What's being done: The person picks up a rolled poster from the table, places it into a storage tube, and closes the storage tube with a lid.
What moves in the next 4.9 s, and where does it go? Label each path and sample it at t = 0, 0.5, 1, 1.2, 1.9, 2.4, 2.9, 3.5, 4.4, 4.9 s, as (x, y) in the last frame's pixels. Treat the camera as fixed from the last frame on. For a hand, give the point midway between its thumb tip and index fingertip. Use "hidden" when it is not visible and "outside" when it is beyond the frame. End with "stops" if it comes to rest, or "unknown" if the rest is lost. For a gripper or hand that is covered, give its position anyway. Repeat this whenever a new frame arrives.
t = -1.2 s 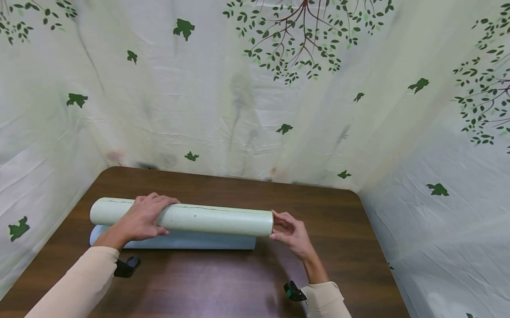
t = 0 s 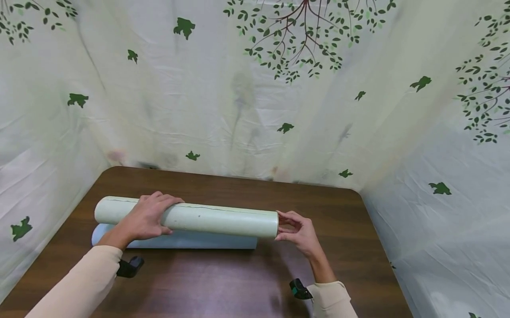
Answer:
pale green storage tube: (187, 217) (189, 215) (191, 212) (191, 210) (191, 205) (186, 204) (185, 203) (185, 202) (186, 206) (186, 208)
left hand: (171, 218) (173, 214) (175, 211) (176, 209) (177, 206) (178, 204) (178, 203) (179, 202) (180, 205) (180, 207)
right hand: (269, 225) (270, 225) (271, 223) (270, 219) (257, 212) (247, 209) (244, 208) (241, 206) (236, 208) (236, 209)

